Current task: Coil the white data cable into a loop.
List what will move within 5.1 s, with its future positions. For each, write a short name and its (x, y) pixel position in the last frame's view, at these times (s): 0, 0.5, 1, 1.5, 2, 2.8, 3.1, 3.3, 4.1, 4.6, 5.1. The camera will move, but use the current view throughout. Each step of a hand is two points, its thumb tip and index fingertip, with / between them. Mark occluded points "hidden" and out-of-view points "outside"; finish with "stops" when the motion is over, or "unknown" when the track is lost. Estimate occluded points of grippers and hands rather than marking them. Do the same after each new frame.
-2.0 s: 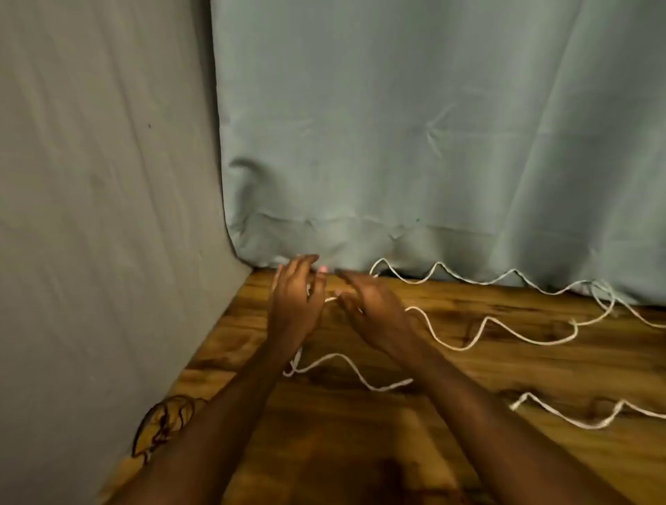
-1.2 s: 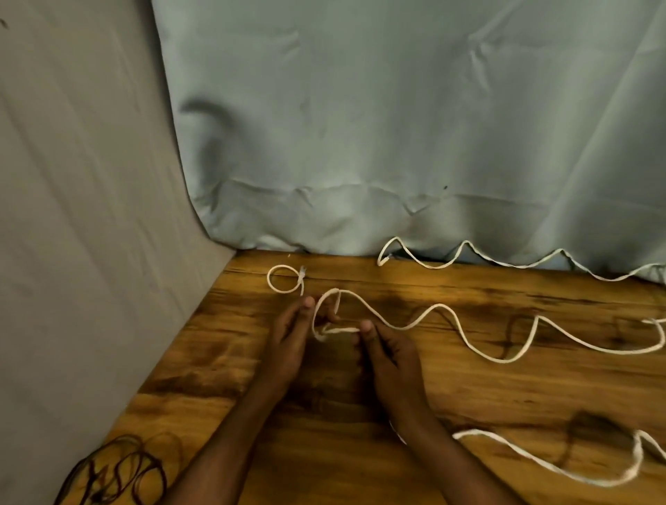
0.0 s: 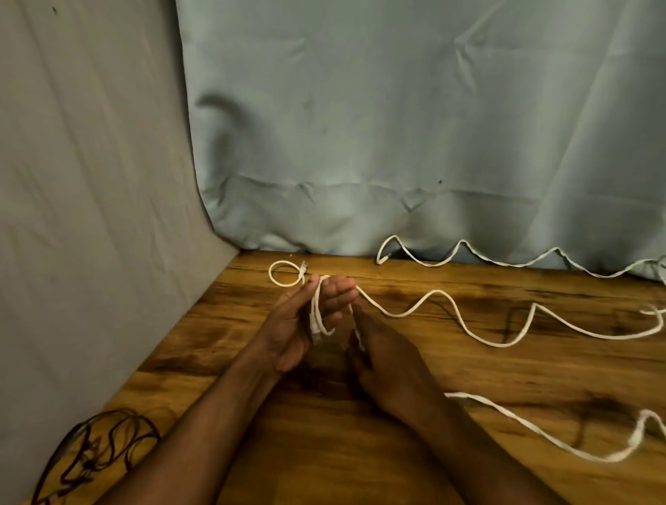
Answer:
white data cable: (463, 396) (480, 386) (481, 364) (475, 368) (324, 304) (360, 352) (372, 340) (381, 345) (379, 348) (376, 335) (329, 305)
left hand: (321, 277)/(352, 282) (344, 295)/(359, 310) (347, 307)/(347, 328) (340, 297)/(336, 324) (295, 265)/(307, 279) (377, 314)/(383, 352) (372, 309)/(390, 326) (379, 323)/(371, 351) (376, 313)/(371, 339) (375, 318)/(377, 346) (300, 275)/(309, 292)
right hand: (343, 342)/(337, 297) (349, 333)/(332, 316) (357, 311)/(351, 305) (354, 309)/(341, 320) (352, 363)/(337, 346) (381, 323)/(381, 313) (369, 340)/(370, 319) (380, 353)/(367, 328) (386, 321)/(374, 300) (387, 319)/(378, 315) (382, 358)/(361, 333)

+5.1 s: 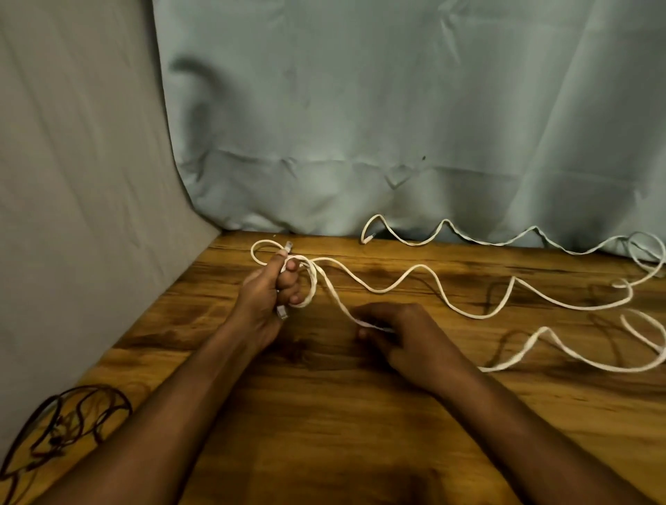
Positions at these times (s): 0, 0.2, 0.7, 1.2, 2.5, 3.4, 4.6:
white data cable: (312, 277) (307, 277) (348, 316) (376, 336) (397, 317) (365, 346) (313, 288)
left hand: (283, 250)/(292, 265) (284, 250)/(293, 266) (352, 283)/(366, 316) (372, 287)/(370, 333) (371, 315)/(387, 296) (382, 312)/(389, 340) (306, 254)/(311, 277)
right hand: (366, 329)/(345, 305) (371, 333)/(340, 304) (353, 308)/(369, 285) (369, 299)/(355, 299) (421, 285)/(414, 281) (382, 290)/(369, 291) (353, 332)/(334, 326)

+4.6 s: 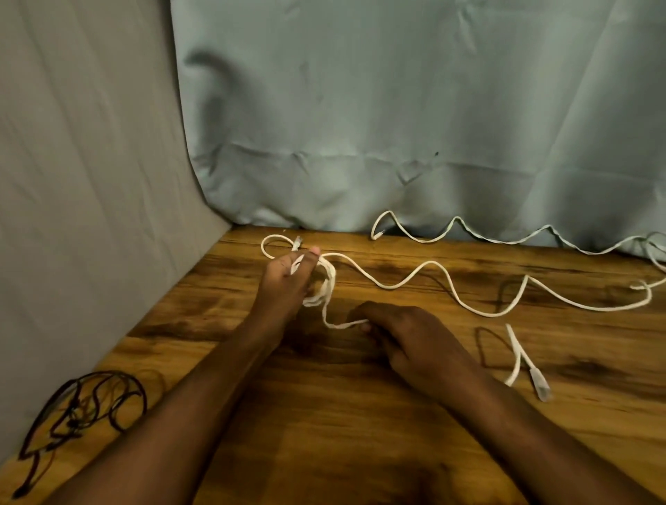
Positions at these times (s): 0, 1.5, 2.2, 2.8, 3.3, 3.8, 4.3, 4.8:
white data cable: (324, 281) (373, 314) (367, 334) (348, 331) (364, 316) (354, 282) (296, 257) (347, 275)
left hand: (317, 247)/(321, 271) (378, 271)/(377, 285) (371, 313)/(379, 291) (353, 313)/(366, 309) (365, 309)/(384, 323) (348, 269)/(345, 291) (281, 239)/(272, 259) (334, 249)/(339, 283)
right hand: (363, 326)/(344, 320) (384, 278)/(362, 272) (355, 304)/(355, 289) (355, 297)/(354, 283) (386, 290)/(377, 275) (373, 296)/(365, 277) (387, 298)/(370, 288) (380, 302)/(363, 298)

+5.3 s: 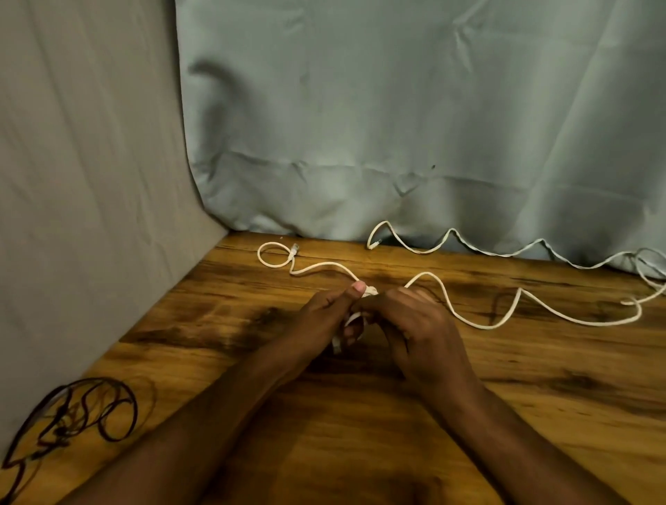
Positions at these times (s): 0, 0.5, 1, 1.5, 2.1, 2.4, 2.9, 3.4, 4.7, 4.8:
white data cable: (356, 312) (369, 340) (368, 330) (326, 296) (363, 310) (361, 320) (367, 324) (382, 317) (329, 266) (328, 270)
left hand: (363, 279)/(370, 324) (374, 289)/(358, 327) (378, 297)/(367, 329) (324, 258)/(307, 289) (359, 281)/(370, 309) (365, 284)/(374, 323) (366, 288)/(381, 320) (383, 294)/(382, 308) (312, 264)/(328, 263) (328, 262)/(341, 265)
right hand: (377, 311)/(360, 299) (369, 305)/(366, 297) (369, 321)/(362, 286) (349, 353)/(332, 324) (347, 331)/(353, 312) (359, 311)/(368, 301) (365, 306)/(370, 296) (379, 288)/(361, 298) (344, 272)/(321, 277) (350, 271)/(327, 274)

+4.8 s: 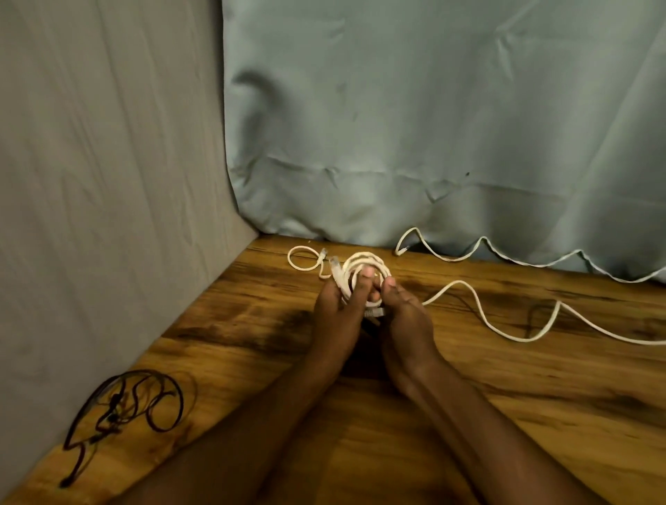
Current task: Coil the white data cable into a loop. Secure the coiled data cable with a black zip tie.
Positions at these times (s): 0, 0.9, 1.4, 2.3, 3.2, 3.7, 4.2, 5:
white data cable: (362, 277) (356, 278) (353, 288) (331, 314) (333, 313) (348, 286) (362, 274) (349, 283)
black zip tie: hidden hidden (121, 407) (118, 394) (265, 315) (333, 321) (347, 310) (373, 284)
left hand: (363, 269)/(375, 272) (351, 279)/(361, 289) (352, 298)/(366, 303) (159, 369)/(180, 364) (266, 313)/(275, 307) (337, 314)/(341, 313) (359, 284)/(358, 301) (343, 291)/(333, 307)
right hand: (384, 278)/(360, 280) (366, 287)/(350, 293) (377, 279)/(370, 298) (352, 292)/(350, 322) (352, 291)/(346, 321) (356, 285)/(340, 286) (369, 278)/(348, 279) (352, 292)/(334, 298)

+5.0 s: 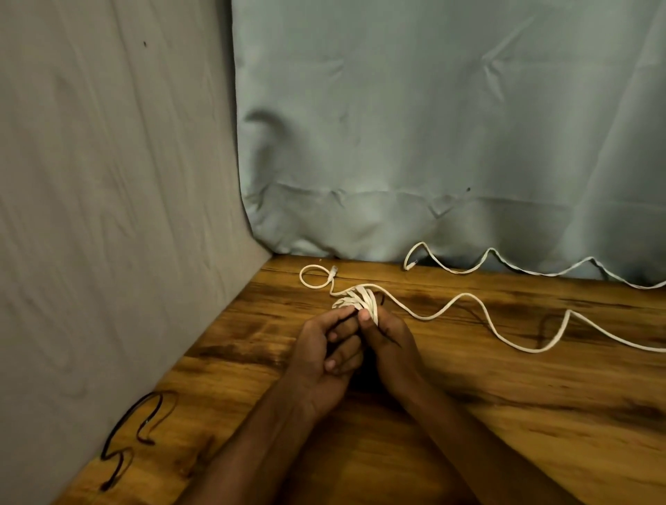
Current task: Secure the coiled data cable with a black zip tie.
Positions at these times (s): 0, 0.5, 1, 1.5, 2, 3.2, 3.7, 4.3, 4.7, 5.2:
white data cable: (358, 302) (361, 305) (378, 312) (368, 318) (366, 323) (397, 364) (386, 360) (388, 362) (387, 364) (388, 368)
black zip tie: (381, 302) (384, 283) (378, 300) (369, 293) (374, 295) (417, 320) (415, 334) (403, 320) (404, 323) (407, 329)
left hand: (352, 310)/(344, 325) (356, 311)/(353, 322) (348, 318)/(363, 287) (366, 259)/(371, 258) (349, 271)/(364, 283) (398, 299)/(402, 323) (384, 297)/(388, 319) (388, 297)/(391, 321) (389, 300)/(392, 323) (391, 306)/(397, 329)
right hand: (362, 310)/(345, 315) (356, 309)/(355, 293) (387, 297)/(378, 284) (380, 298)/(366, 290) (372, 303)/(357, 293) (450, 286)/(451, 283) (420, 306)/(417, 294) (400, 319)/(395, 307) (401, 318)/(397, 306) (402, 312)/(398, 296)

